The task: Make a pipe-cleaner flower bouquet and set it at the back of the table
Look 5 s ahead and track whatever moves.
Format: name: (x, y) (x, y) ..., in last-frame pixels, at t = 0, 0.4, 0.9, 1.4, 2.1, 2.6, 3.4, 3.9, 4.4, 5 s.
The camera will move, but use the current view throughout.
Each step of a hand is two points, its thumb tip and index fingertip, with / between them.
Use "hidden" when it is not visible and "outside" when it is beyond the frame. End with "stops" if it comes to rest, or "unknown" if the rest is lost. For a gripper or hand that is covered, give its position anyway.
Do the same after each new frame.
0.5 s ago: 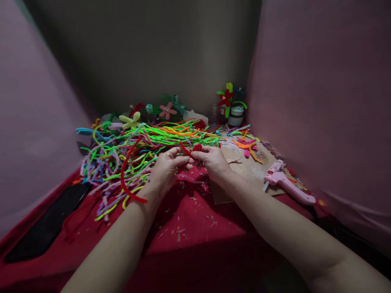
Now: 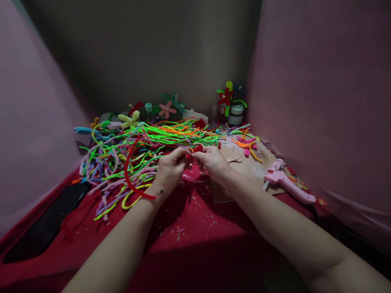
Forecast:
red pipe cleaner with looped petal: (196, 150) (195, 150) (195, 150) (195, 150) (200, 149) (198, 149) (199, 145) (193, 151) (189, 152) (188, 152)
left hand: (190, 160)/(193, 158) (191, 156)/(192, 160) (190, 160)/(190, 162) (192, 158)/(194, 165) (199, 155)/(200, 161) (198, 156)/(197, 162) (196, 157)/(192, 165) (192, 155)/(189, 156) (191, 156)/(187, 160) (190, 156)/(187, 157)
right hand: (192, 156)/(196, 159) (191, 154)/(192, 159) (192, 156)/(199, 159) (193, 155)/(194, 159) (196, 146)/(198, 152) (197, 142)/(201, 148) (198, 149)/(198, 148) (191, 158)/(193, 157) (189, 159)/(192, 160) (189, 158)/(190, 160)

